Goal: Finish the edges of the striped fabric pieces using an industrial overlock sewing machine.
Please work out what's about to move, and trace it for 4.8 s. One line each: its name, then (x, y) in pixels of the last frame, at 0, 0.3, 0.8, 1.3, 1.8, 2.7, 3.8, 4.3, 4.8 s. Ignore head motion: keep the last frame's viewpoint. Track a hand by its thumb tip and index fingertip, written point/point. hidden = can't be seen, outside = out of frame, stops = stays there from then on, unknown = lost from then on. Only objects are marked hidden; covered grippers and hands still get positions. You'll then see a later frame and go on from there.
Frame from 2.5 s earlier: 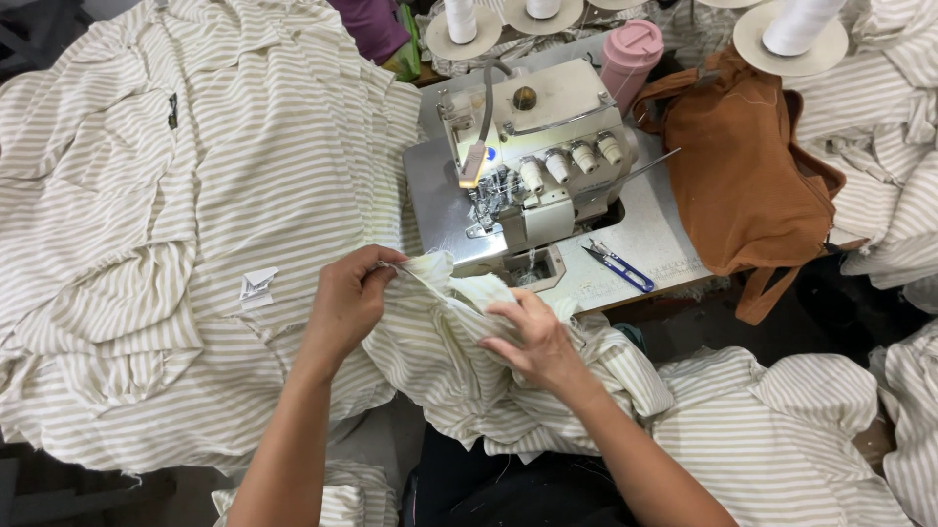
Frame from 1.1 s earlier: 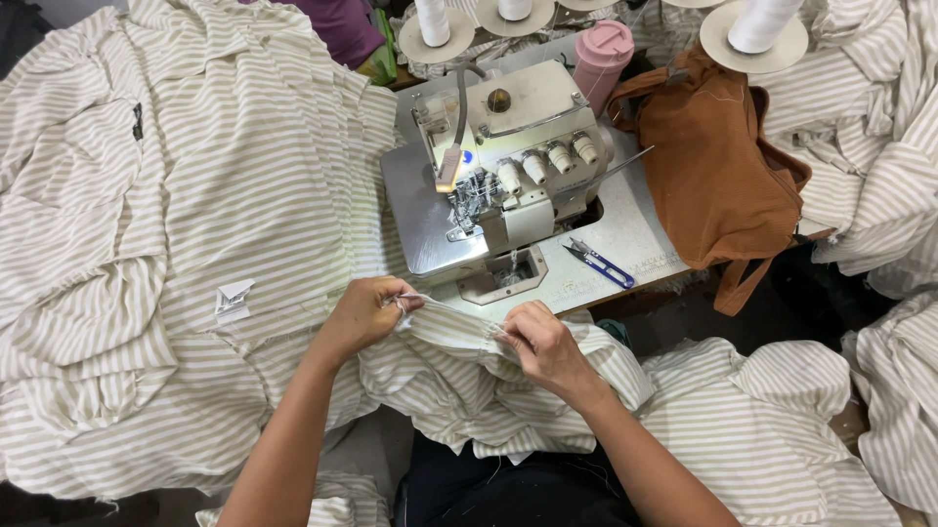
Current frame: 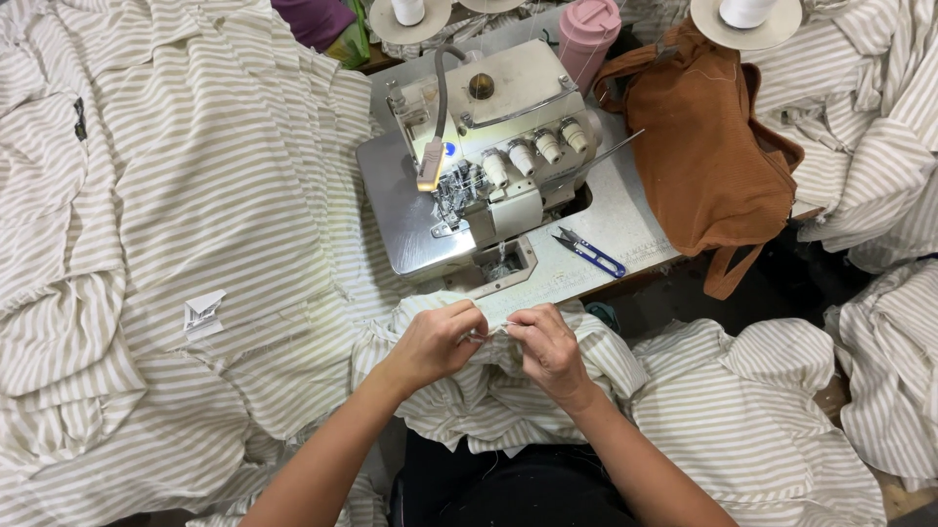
beige and white striped garment: (491, 381) (490, 380) (492, 381) (492, 385) (498, 386) (494, 387) (468, 377) (457, 377) (458, 375)
left hand: (479, 339)/(478, 337) (478, 334)/(480, 337) (485, 325)/(480, 345) (485, 328)/(490, 338) (500, 330)/(497, 328) (493, 333)/(495, 330) (404, 316)/(381, 304) (378, 326)/(370, 323) (374, 320)/(376, 308)
right hand: (516, 325)/(507, 332) (515, 324)/(505, 328) (520, 327)/(510, 330) (510, 323)/(511, 334) (511, 320)/(510, 330) (504, 337)/(504, 320) (531, 336)/(531, 338) stops

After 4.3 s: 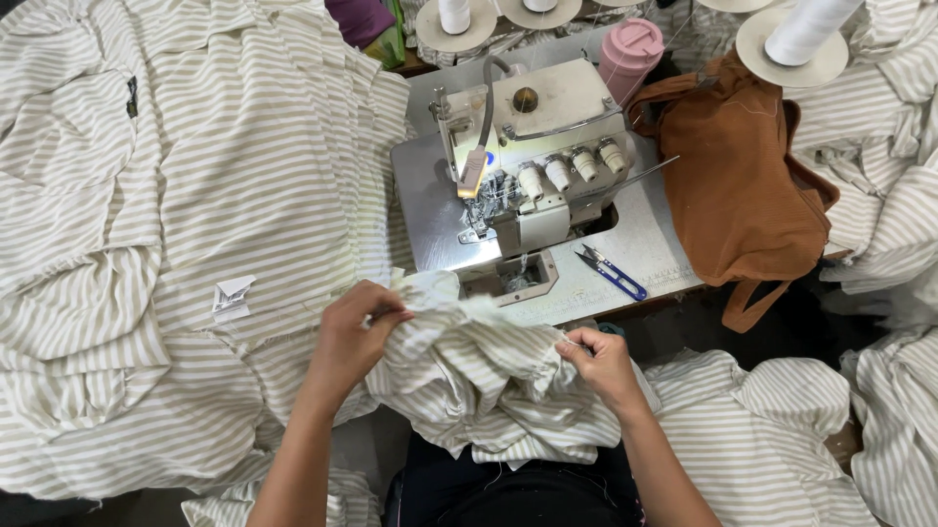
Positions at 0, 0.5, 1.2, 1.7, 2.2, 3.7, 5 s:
left hand: (413, 315)/(408, 311) (404, 311)/(406, 299) (400, 311)/(393, 311) (399, 303)/(388, 303) (369, 301)/(388, 284) (458, 336)/(453, 326) (465, 330)/(451, 322)
right hand: (558, 345)/(557, 352) (554, 342)/(554, 346) (553, 333)/(557, 339) (551, 337)/(555, 344) (547, 333)/(551, 342) (547, 338)/(548, 352) (456, 339)/(457, 296)

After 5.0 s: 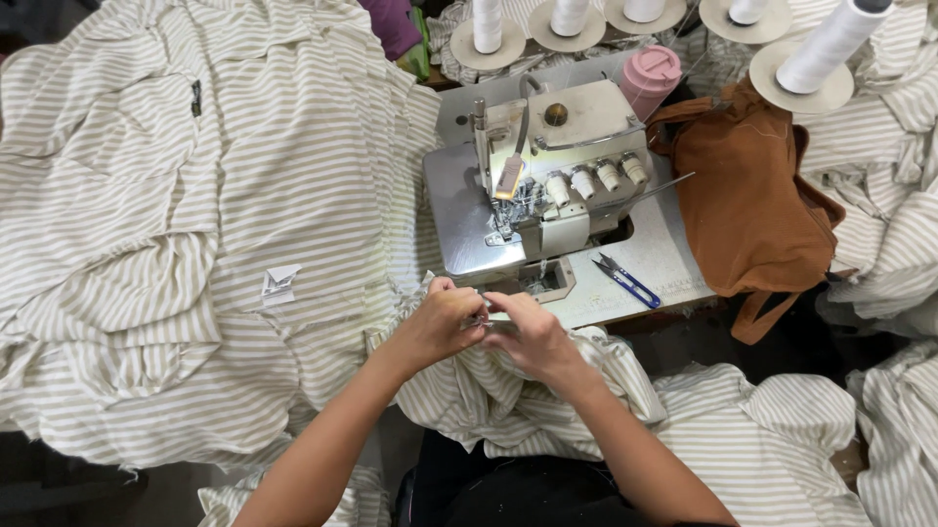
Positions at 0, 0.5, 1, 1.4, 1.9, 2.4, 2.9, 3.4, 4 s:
beige and white striped garment: (501, 386) (502, 382) (504, 383) (510, 382) (514, 384) (522, 379) (519, 390) stops
left hand: (487, 332)/(475, 324) (480, 327)/(475, 318) (476, 334)/(471, 329) (458, 337)/(451, 287) (460, 303)/(448, 294) (457, 317)/(473, 315) (458, 351)/(465, 344) (481, 336)/(476, 337) (493, 337)/(492, 343)
right hand: (480, 340)/(484, 298) (496, 315)/(495, 318) (502, 320)/(502, 324) (506, 322)/(506, 328) (508, 317)/(508, 323) (524, 321)/(526, 326) (515, 329)/(516, 337) (513, 331)/(515, 338) (507, 335)/(509, 341)

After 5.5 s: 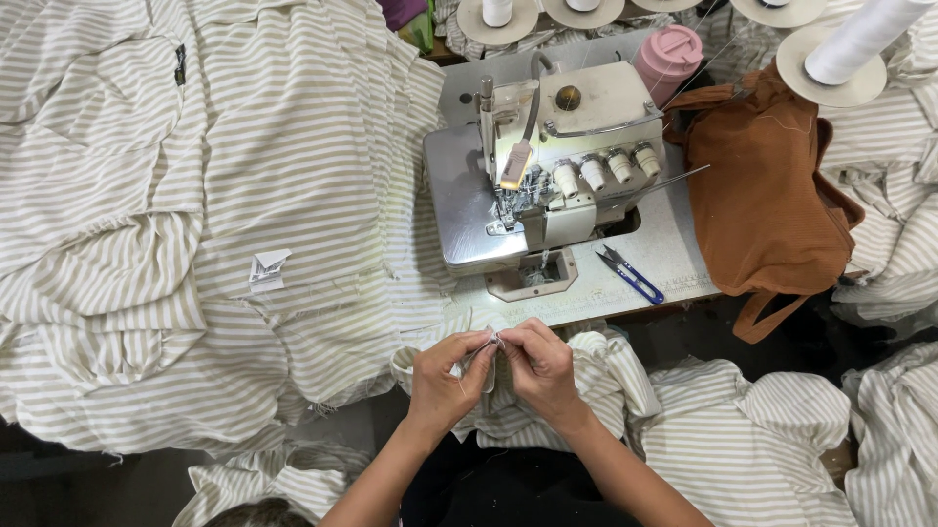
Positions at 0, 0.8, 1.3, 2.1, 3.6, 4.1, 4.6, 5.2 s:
beige and white striped garment: (516, 386) (521, 384) (521, 385) (519, 416) (524, 394) (522, 395) (528, 390) (519, 372)
left hand: (494, 351)/(495, 336) (492, 371)/(479, 352) (470, 356)/(467, 349) (450, 297)/(464, 290) (490, 302)/(495, 298) (503, 313)/(510, 314) (502, 304)/(501, 299) (493, 253)/(489, 263)
right hand: (500, 339)/(497, 338) (494, 364)/(485, 357) (488, 373)/(473, 350) (556, 391)/(545, 383) (550, 340)/(547, 342) (504, 311)/(499, 309) (514, 301)/(512, 308) (520, 260)/(515, 265)

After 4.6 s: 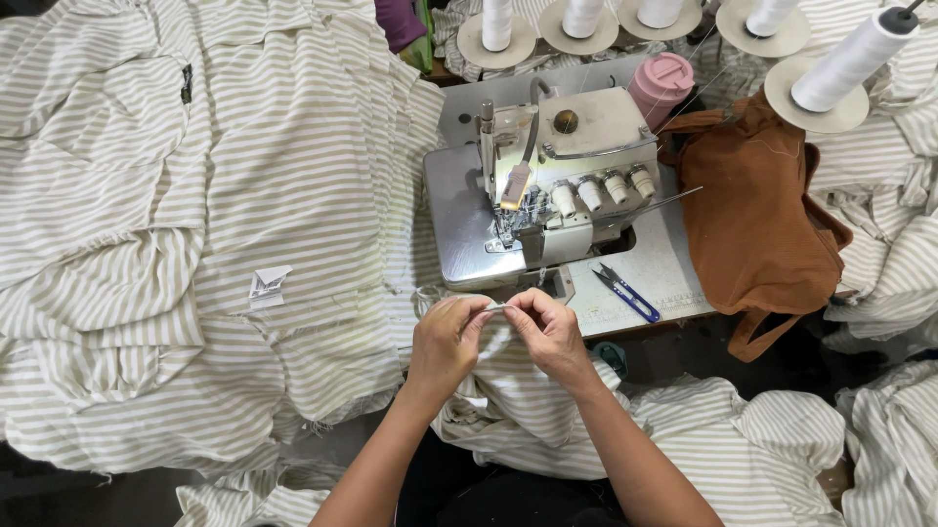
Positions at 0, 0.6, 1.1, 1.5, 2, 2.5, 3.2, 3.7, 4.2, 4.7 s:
beige and white striped garment: (516, 395) (508, 378) (507, 363) (507, 366) (506, 369) (514, 367) (511, 367) (512, 368) (510, 363) (504, 367)
left hand: (491, 311)/(491, 307) (483, 263)/(479, 273) (491, 247)/(491, 253) (492, 248)/(491, 251) (485, 254)/(494, 257) (512, 270)/(518, 272) (501, 288)/(516, 271) (500, 282)/(515, 268) (504, 284)/(516, 279) (500, 284)/(512, 278)
right hand: (503, 309)/(501, 316) (509, 270)/(505, 275) (521, 256)/(523, 259) (519, 254)/(521, 257) (519, 253)/(523, 254) (527, 253)/(525, 254) (523, 258)/(521, 260) (523, 257)/(523, 262) (521, 254)/(524, 249) (513, 256)/(525, 268)

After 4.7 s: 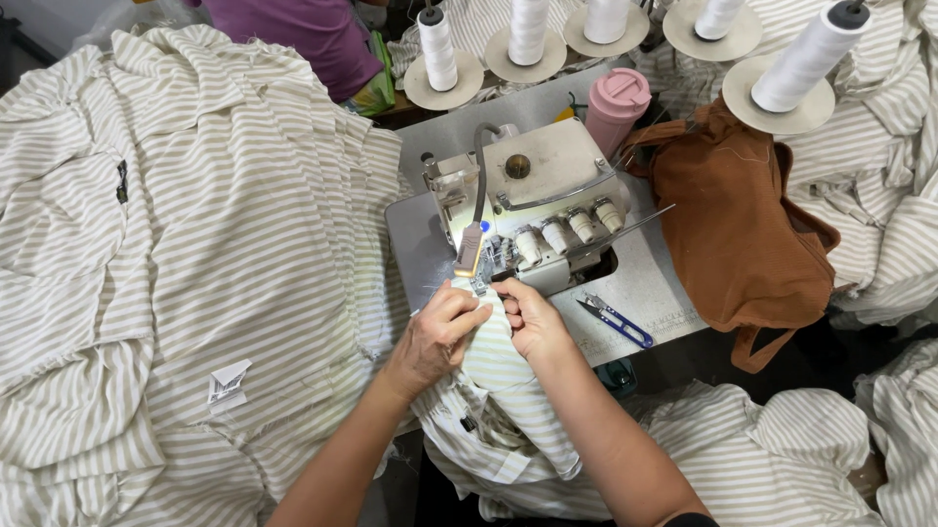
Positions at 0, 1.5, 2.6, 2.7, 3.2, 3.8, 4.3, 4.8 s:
left hand: (479, 320)/(490, 312) (473, 334)/(496, 308) (461, 329)/(491, 302) (463, 330)/(491, 303) (470, 326)/(492, 304) (469, 326)/(490, 306) (485, 284)/(484, 286) (482, 286)/(478, 287)
right hand: (492, 285)/(506, 296) (507, 321)/(503, 327) (504, 283)/(501, 279) (508, 288)/(505, 284) (506, 307)/(507, 311) (500, 283)/(497, 278) (514, 296)/(509, 293) (513, 296)/(508, 293)

